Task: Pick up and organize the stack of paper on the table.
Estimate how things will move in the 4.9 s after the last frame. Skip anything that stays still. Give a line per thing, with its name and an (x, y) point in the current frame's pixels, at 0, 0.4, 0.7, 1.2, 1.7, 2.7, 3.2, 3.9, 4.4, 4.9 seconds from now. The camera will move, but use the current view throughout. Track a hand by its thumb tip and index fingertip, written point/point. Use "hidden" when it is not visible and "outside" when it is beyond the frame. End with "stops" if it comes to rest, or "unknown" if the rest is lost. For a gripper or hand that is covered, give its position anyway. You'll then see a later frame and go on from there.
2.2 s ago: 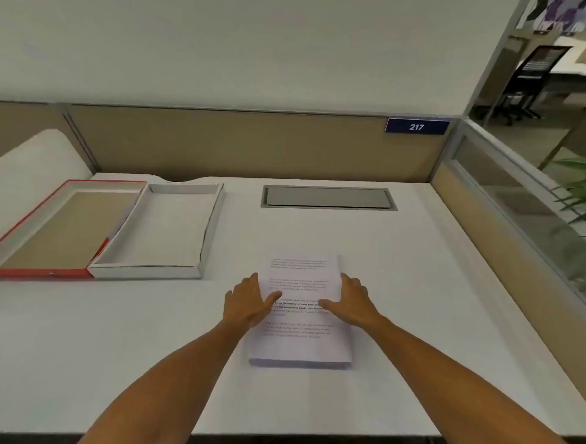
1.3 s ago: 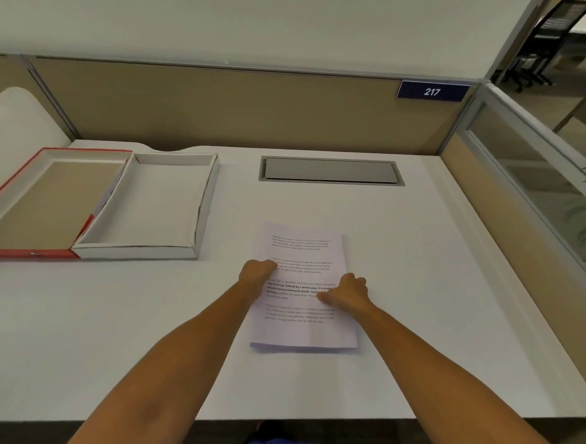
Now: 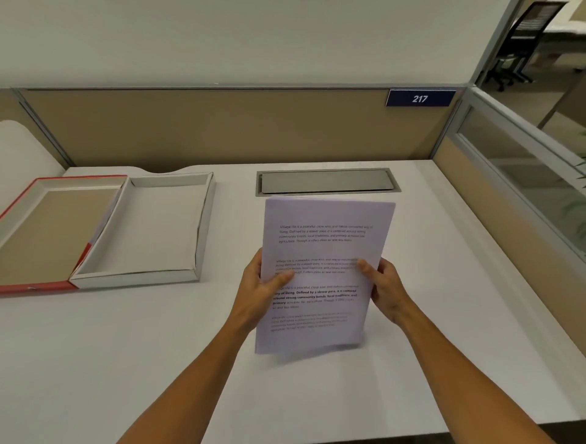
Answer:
stack of printed paper: (319, 276) (319, 263) (313, 270) (311, 270) (309, 268) (309, 270) stops
left hand: (292, 270)/(283, 249) (286, 261)/(274, 240) (283, 275)/(265, 253) (287, 270)/(274, 250) (285, 269)/(273, 251) (283, 275)/(271, 256) (252, 247)/(250, 230) (248, 223)/(264, 236) (248, 218)/(259, 228) (246, 227)/(254, 225)
right hand: (354, 258)/(350, 251) (345, 258)/(341, 254) (336, 268)/(333, 262) (333, 265)/(334, 252) (329, 270)/(332, 253) (328, 275)/(333, 258) (351, 252)/(382, 221) (364, 244)/(358, 228) (366, 230)/(364, 221) (358, 227)/(360, 218)

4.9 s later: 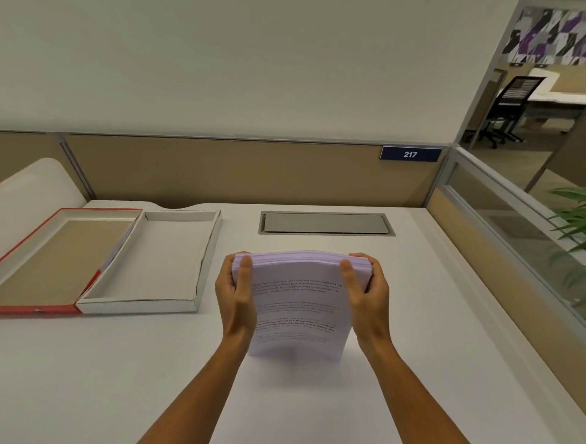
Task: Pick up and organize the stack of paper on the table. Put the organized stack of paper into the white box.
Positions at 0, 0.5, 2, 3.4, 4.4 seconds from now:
stack of printed paper: (299, 304) (302, 297) (208, 295) (162, 253) (157, 250)
left hand: (246, 258)/(253, 257) (268, 278)/(256, 262) (173, 278)/(170, 283) (142, 243)/(141, 251) (137, 240)/(131, 242)
right hand: (344, 263)/(348, 256) (330, 280)/(336, 268) (246, 290)/(240, 289) (188, 249)/(187, 251) (183, 247)/(184, 247)

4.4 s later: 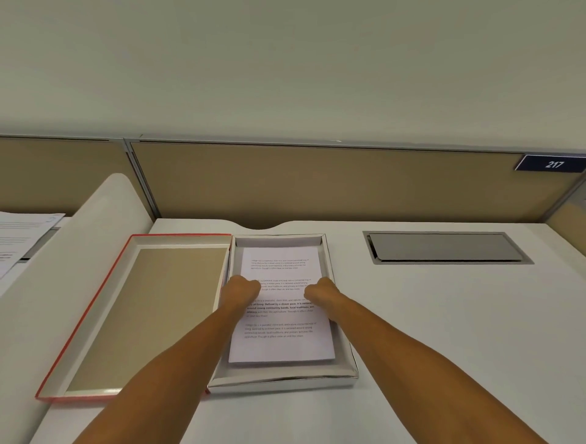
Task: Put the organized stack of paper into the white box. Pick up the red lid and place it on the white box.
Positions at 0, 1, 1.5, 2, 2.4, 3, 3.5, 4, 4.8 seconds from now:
red box lid: (156, 311) (156, 311) (156, 311) (156, 311) (156, 311) (156, 311) (156, 311) (160, 314) (164, 281)
left hand: (252, 286)/(250, 291) (275, 297)/(254, 269) (271, 365)/(268, 303) (272, 361)/(265, 307) (272, 359)/(265, 305) (249, 314)/(231, 290) (160, 361)/(117, 356) (143, 389)/(101, 390) (174, 353)/(117, 339)
right hand: (311, 294)/(308, 294) (304, 287)/(307, 288) (279, 256)/(289, 247) (275, 256)/(287, 250) (275, 255)/(288, 251) (265, 268)/(267, 251) (217, 298)/(220, 274) (194, 326)/(201, 292) (192, 294)/(208, 274)

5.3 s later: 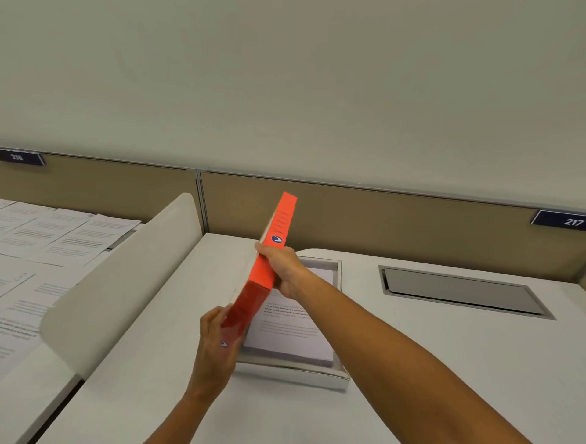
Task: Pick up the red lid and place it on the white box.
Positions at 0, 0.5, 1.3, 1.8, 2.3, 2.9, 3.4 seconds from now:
red box lid: (259, 270) (270, 291) (293, 301) (293, 309) (294, 310) stops
left hand: (245, 340)/(231, 304) (235, 316)/(230, 324) (246, 306)/(240, 298) (247, 310)/(241, 301) (247, 313)/(242, 303) (273, 310)/(263, 290) (277, 313)/(265, 291)
right hand: (254, 249)/(255, 253) (300, 283)/(300, 273) (340, 320)/(340, 309) (331, 328)/(348, 311) (328, 337)/(347, 318) (312, 319)/(330, 300) (310, 323)/(328, 303)

